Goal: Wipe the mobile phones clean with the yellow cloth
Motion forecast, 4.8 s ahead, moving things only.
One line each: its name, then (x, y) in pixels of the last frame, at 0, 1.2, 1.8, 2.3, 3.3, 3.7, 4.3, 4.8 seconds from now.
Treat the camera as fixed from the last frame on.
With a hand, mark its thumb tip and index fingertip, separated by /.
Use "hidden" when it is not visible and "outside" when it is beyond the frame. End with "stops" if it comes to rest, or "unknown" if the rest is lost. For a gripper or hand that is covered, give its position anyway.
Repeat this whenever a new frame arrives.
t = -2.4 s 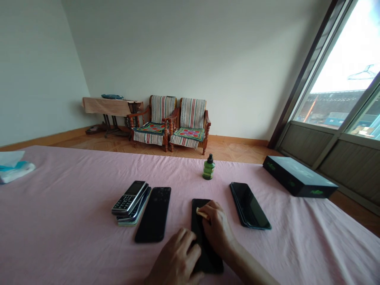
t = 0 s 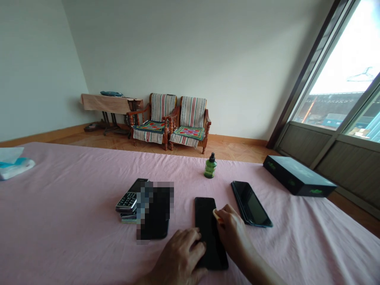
folded yellow cloth: (217, 215) (217, 216) (212, 217) (201, 217) (197, 197) (198, 236) (216, 257) (201, 199)
left hand: (204, 275)/(208, 249) (202, 272)/(207, 247) (201, 272)/(209, 249) (202, 275)/(208, 250) (204, 267)/(208, 251) (199, 266)/(204, 257) (200, 267)/(207, 233) (200, 272)/(206, 232)
right hand: (222, 218)/(214, 219) (221, 218)/(217, 227) (217, 223)/(210, 230) (206, 218)/(196, 220) (200, 197)/(196, 206) (198, 234)/(197, 246) (217, 258)/(205, 264) (207, 201)/(198, 206)

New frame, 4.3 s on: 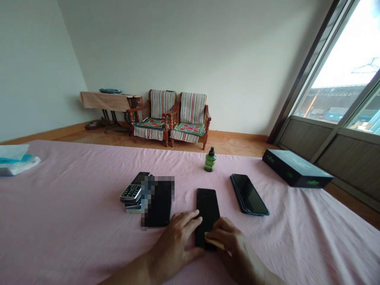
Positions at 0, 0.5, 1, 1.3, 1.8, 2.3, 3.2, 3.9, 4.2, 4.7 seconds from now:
folded yellow cloth: (214, 241) (201, 191) (199, 196) (209, 192) (220, 245) (206, 206) (215, 233) (211, 246) (227, 240) (231, 237)
left hand: (200, 251)/(206, 221) (199, 255)/(205, 220) (201, 258)/(205, 221) (200, 257)/(206, 222) (203, 254)/(206, 222) (200, 246)/(202, 213) (196, 244)/(197, 204) (190, 247)/(200, 215) (189, 247)/(201, 215) (190, 244)/(201, 215)
right hand: (215, 243)/(204, 248) (206, 193)/(198, 197) (206, 197)/(197, 201) (215, 197)/(205, 199) (221, 246)/(208, 245) (210, 208)/(199, 207) (219, 234)/(209, 242) (208, 242)/(203, 256) (223, 242)/(217, 253) (233, 239)/(220, 249)

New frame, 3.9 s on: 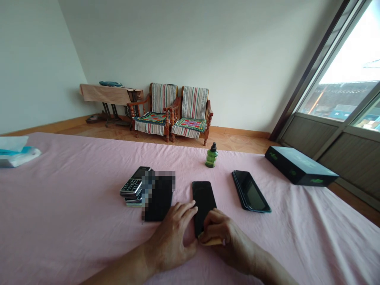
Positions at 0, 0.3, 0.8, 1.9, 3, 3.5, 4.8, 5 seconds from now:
folded yellow cloth: (212, 241) (227, 237) (232, 234) (222, 223) (205, 182) (215, 248) (210, 208) (215, 200)
left hand: (190, 242)/(201, 210) (190, 242)/(201, 211) (190, 238)/(202, 211) (197, 240)/(201, 211) (197, 242)/(201, 211) (194, 239)/(198, 201) (196, 241)/(206, 214) (196, 240)/(203, 208)
right hand: (209, 238)/(203, 251) (223, 238)/(217, 249) (234, 235)/(221, 245) (226, 224)/(213, 227) (207, 183)/(199, 183) (209, 244)/(204, 253) (214, 212)/(203, 208) (209, 201)/(204, 200)

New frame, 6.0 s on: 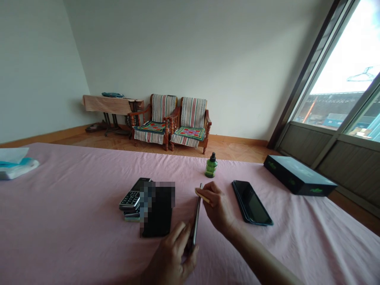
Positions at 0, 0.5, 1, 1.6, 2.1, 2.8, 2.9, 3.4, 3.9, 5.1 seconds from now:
folded yellow cloth: (203, 196) (202, 222) (201, 221) (202, 220) (201, 219) (202, 220) (202, 220) (202, 220) (203, 220) (200, 233)
left hand: (192, 245)/(200, 225) (193, 244)/(202, 229) (192, 243)/(200, 229) (193, 240)/(200, 217) (193, 242)/(199, 220) (195, 244)/(199, 214) (195, 244)/(198, 213) (194, 244)/(198, 212) (193, 244)/(197, 225) (190, 241)/(191, 238)
right hand: (203, 195)/(194, 193) (203, 220)/(191, 212) (201, 220)/(189, 217) (201, 218)/(190, 218) (196, 220)/(188, 211) (201, 217)/(190, 216) (201, 217)/(190, 217) (202, 219)/(191, 218) (202, 218)/(190, 213) (198, 234)/(185, 225)

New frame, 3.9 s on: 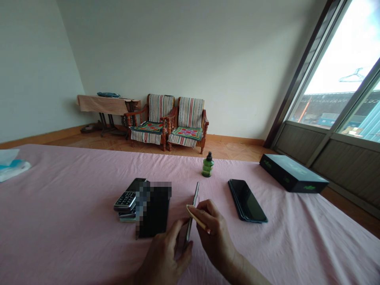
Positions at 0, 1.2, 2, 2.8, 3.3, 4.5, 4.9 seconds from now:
folded yellow cloth: (198, 219) (195, 232) (200, 194) (215, 213) (215, 214) (209, 221) (211, 222)
left hand: (189, 243)/(192, 224) (185, 240)/(186, 237) (185, 236)/(185, 240) (189, 246)/(191, 215) (187, 236)/(186, 208) (187, 253)/(194, 230) (188, 250)/(195, 221)
right hand: (197, 217)/(185, 213) (193, 233)/(180, 224) (194, 190)/(196, 186) (212, 208)/(208, 214) (213, 211)/(206, 213) (204, 220)/(200, 222) (204, 217)/(202, 216)

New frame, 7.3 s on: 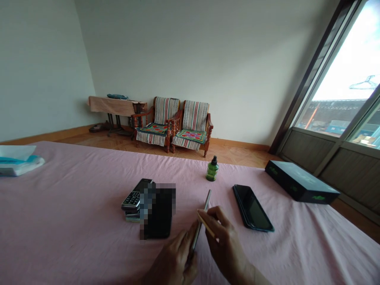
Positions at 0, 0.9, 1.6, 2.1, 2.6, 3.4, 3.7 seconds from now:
smartphone with gold back: (199, 225) (202, 221) (208, 219) (207, 212) (212, 216) stops
folded yellow cloth: (207, 226) (207, 233) (222, 223) (237, 231) (208, 249) (214, 251) (219, 250)
left hand: (189, 254)/(203, 222) (191, 254)/(205, 229) (193, 234)/(202, 225) (202, 220)/(205, 212) (207, 227)/(212, 220) stops
right hand: (209, 223)/(196, 214) (209, 232)/(197, 217) (223, 222)/(210, 211) (234, 227)/(225, 208) (216, 255)/(207, 233) (228, 257)/(212, 238) (229, 255)/(214, 239)

